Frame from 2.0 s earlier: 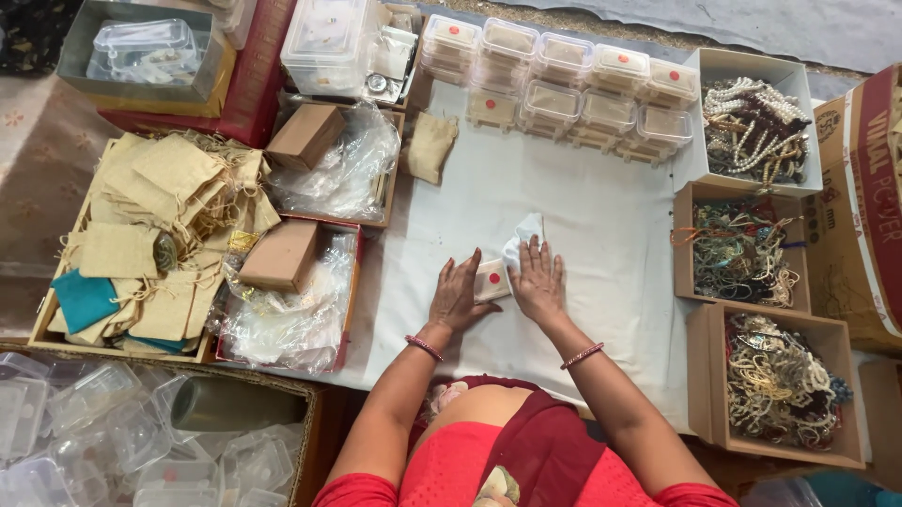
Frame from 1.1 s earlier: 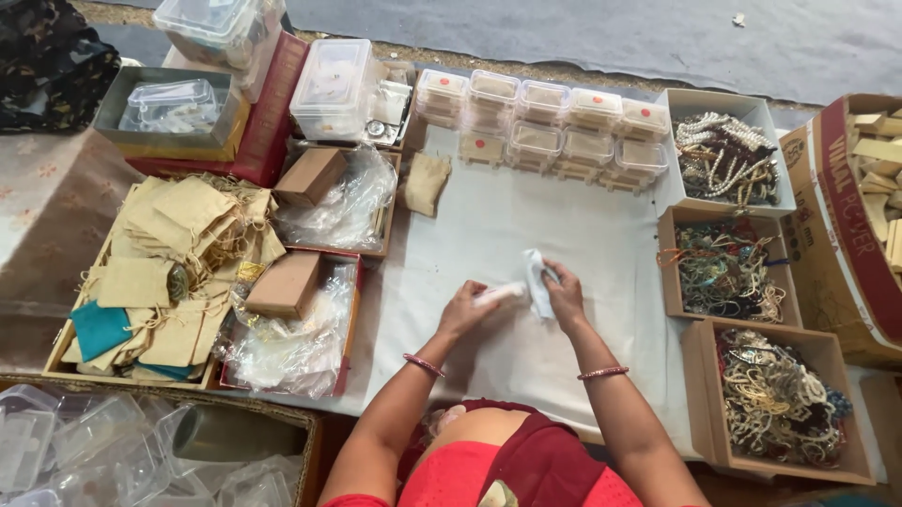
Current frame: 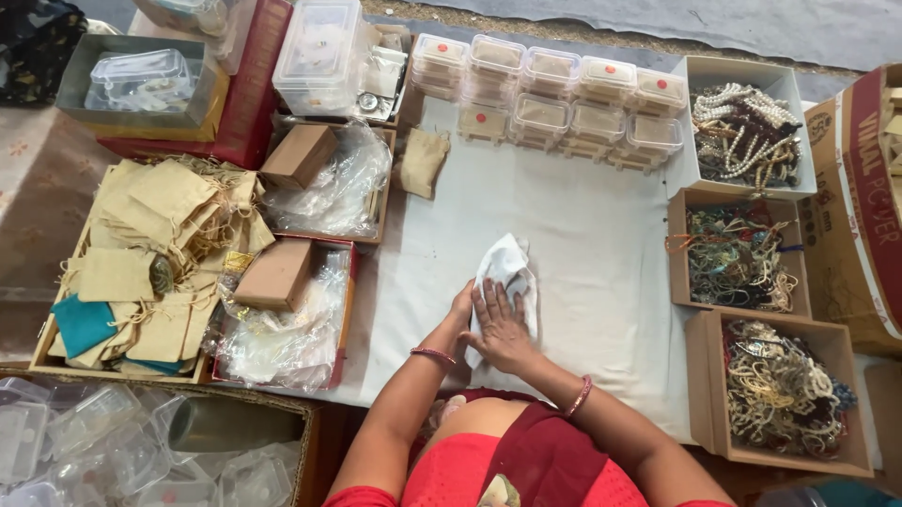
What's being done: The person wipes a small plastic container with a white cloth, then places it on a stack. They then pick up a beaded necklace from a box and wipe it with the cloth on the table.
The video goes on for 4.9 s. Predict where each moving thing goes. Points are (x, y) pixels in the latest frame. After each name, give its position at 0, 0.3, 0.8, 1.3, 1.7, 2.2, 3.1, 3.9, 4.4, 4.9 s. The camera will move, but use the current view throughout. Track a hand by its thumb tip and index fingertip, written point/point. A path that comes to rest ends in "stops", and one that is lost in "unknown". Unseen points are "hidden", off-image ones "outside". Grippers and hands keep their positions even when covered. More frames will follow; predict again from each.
small plastic container with red sticker: hidden hidden hidden (497, 298) (497, 295) (497, 291) (507, 279) (505, 275) (494, 285) (509, 285)
white wiping cloth: (506, 276) (509, 263) (511, 272) (508, 288) (500, 279) (505, 262) (498, 280) (489, 294) (500, 258) (502, 311)
right hand: (461, 335)/(475, 288) (478, 291)/(489, 256) (485, 317)/(492, 278) (504, 291)/(504, 290) (488, 303)/(491, 296) (507, 273)/(505, 261) (483, 305)/(480, 284) (488, 312)/(488, 288) (503, 251)/(498, 243) (495, 337)/(488, 326)

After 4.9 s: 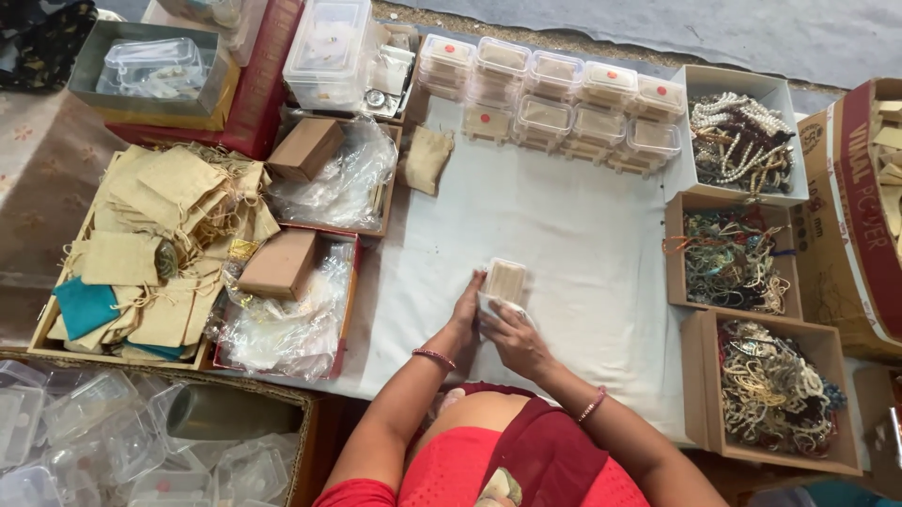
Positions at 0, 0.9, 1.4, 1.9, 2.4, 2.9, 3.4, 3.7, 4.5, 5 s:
small plastic container with red sticker: (505, 286) (553, 271) (539, 291) (533, 286) (529, 284) (532, 284) (536, 283) stops
white wiping cloth: (499, 310) (550, 293) (549, 265) (556, 265) (547, 268) (553, 268) (567, 276) (533, 293) (553, 262) (528, 293)
left hand: (469, 271)/(496, 272) (535, 320)/(538, 284) (546, 329)/(522, 264) (527, 318)/(512, 258) (524, 313)/(510, 258) (525, 313)/(512, 258) (525, 313)/(514, 260) (516, 302)/(513, 259) (522, 311)/(510, 257) (520, 309)/(509, 258)
right hand: (492, 335)/(485, 325) (543, 302)/(551, 277) (545, 277)/(552, 253) (549, 284)/(554, 260) (542, 285)/(541, 265) (545, 279)/(544, 266) (559, 287)/(559, 279) (521, 309)/(528, 292) (549, 277)/(538, 266) (529, 313)/(520, 296)

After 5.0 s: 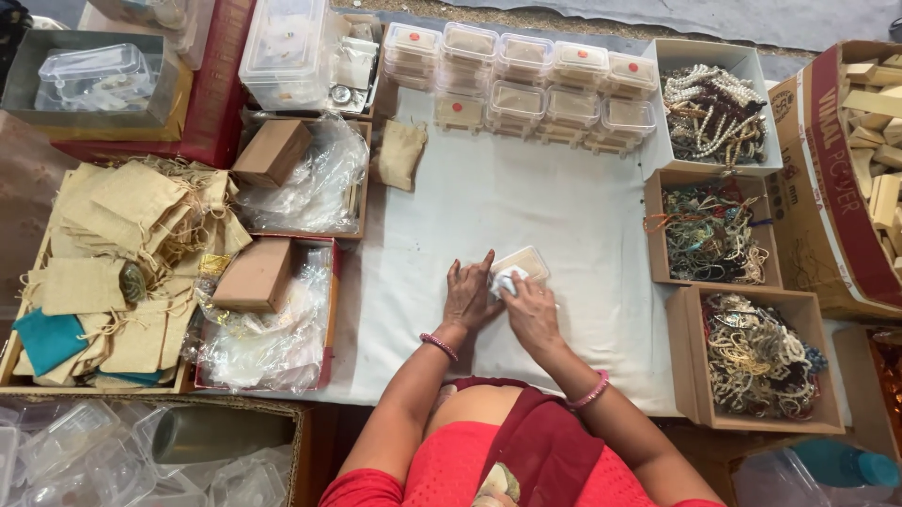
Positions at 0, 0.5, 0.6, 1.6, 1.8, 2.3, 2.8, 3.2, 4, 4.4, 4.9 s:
white wiping cloth: (509, 283) (538, 249) (544, 257) (510, 267) (509, 284) (543, 278) (502, 266) (500, 268) (537, 271) (542, 281) (508, 266)
right hand: (511, 303)/(502, 287) (537, 267)/(529, 252) (540, 272)/(535, 258) (501, 289)/(501, 275) (502, 301)/(499, 283) (533, 291)/(535, 289) (497, 294)/(488, 274) (490, 291)/(493, 265) (533, 277)/(543, 255) (540, 293)/(545, 273) (491, 298)/(493, 263)

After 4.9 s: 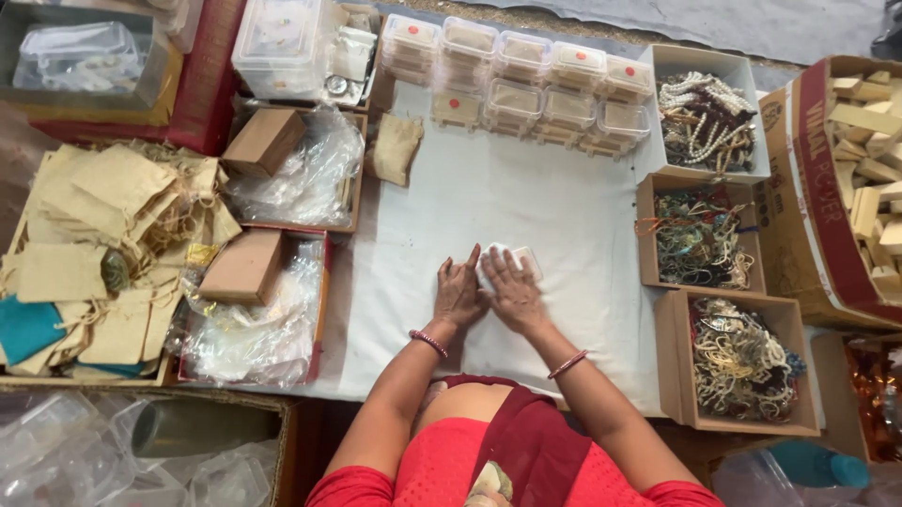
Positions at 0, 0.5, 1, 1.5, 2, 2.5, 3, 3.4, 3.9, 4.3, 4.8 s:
small plastic container with red sticker: (516, 266) (488, 260) (428, 85) (426, 65) (423, 43) (425, 6) stops
white wiping cloth: (498, 259) (549, 234) (535, 232) (546, 273) (545, 254) (544, 200) (658, 248) stops
beaded necklace: hidden hidden hidden hidden hidden hidden hidden hidden (789, 298) (857, 285) (795, 296)
left hand: (485, 293)/(472, 243) (484, 286)/(456, 234) (421, 111)/(401, 66) (410, 64)/(408, 28) (406, 43)/(410, 17) (489, 204)/(485, 179) (466, 244)/(454, 217) (459, 241)/(443, 221) (463, 231)/(448, 223) (468, 235)/(453, 226) (467, 239)/(452, 226)
right hand: (481, 292)/(484, 256) (531, 238)/(545, 223) (512, 241)/(530, 220) (523, 278)/(541, 257) (524, 261)/(541, 239) (536, 212)/(538, 195) (728, 205)/(729, 199) (789, 275)/(791, 270) (814, 295)/(810, 301) outside (814, 294)/(815, 300)

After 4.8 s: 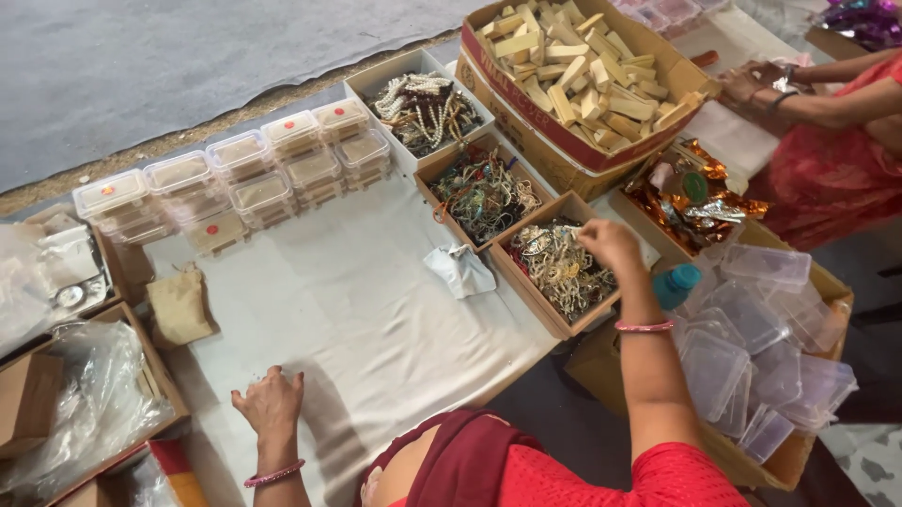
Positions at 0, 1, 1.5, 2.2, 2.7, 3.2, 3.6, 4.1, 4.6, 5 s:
white wiping cloth: (459, 270) (459, 270) (443, 282) (395, 321) (379, 344) (383, 346) (317, 328) (363, 322) (309, 372) (390, 301)
beaded necklace: (568, 245) (464, 259) (359, 361) (366, 361) (344, 366) (343, 367) (333, 366) (343, 357) (351, 349) (346, 347)
left hand: (299, 376)/(278, 373) (298, 385)/(279, 381) (340, 382)/(317, 359) (329, 377)/(327, 370) (310, 369)/(296, 361) (305, 376)/(303, 370) (305, 375)/(296, 371) stops
right hand: (576, 236)/(581, 238) (482, 240)/(478, 234) (434, 288)/(437, 259) (405, 324)/(393, 324) (393, 346)/(377, 349) (400, 346)/(386, 352) (341, 333)/(318, 332) (384, 327)/(367, 327) (337, 376)/(314, 376) (406, 309)/(390, 309)

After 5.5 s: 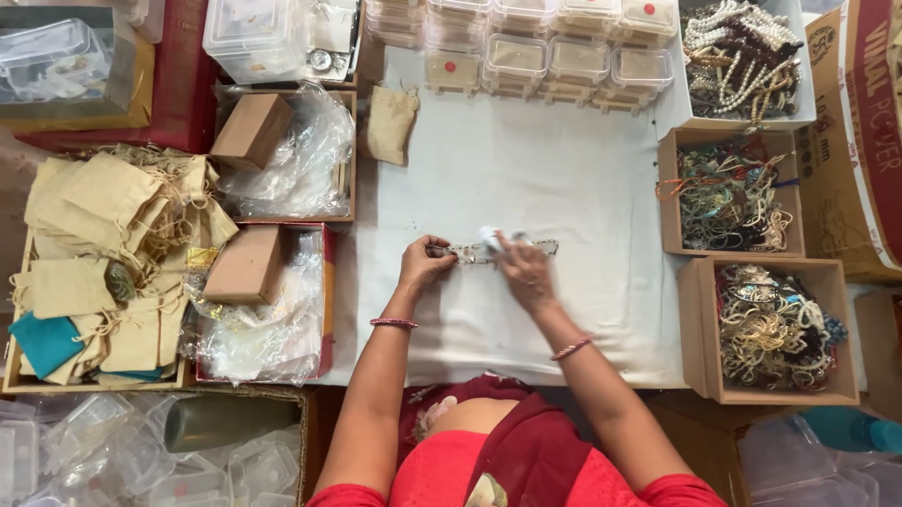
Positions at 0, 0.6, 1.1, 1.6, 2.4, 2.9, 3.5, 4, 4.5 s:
white wiping cloth: (495, 239) (468, 250) (550, 223) (549, 236) (564, 241) (502, 245) (470, 252) (557, 246) (534, 238)
beaded necklace: (492, 252) (502, 251) (494, 254) (496, 254) (503, 256) (488, 260) (512, 259) (500, 261) (489, 262)
left hand: (455, 258)/(448, 247) (454, 256)/(448, 243) (456, 257)/(447, 244) (455, 254)/(450, 247) (455, 254)/(451, 250) (454, 256)/(450, 254) (450, 253)/(448, 252) (453, 256)/(451, 254) (468, 274)/(453, 253)
right hand: (506, 259)/(491, 246) (480, 272)/(464, 256) (551, 239)/(545, 227) (552, 255)/(542, 246) (573, 260)/(561, 252) (510, 261)/(498, 254) (477, 269)/(461, 260) (564, 260)/(553, 255) (530, 262)/(528, 243)

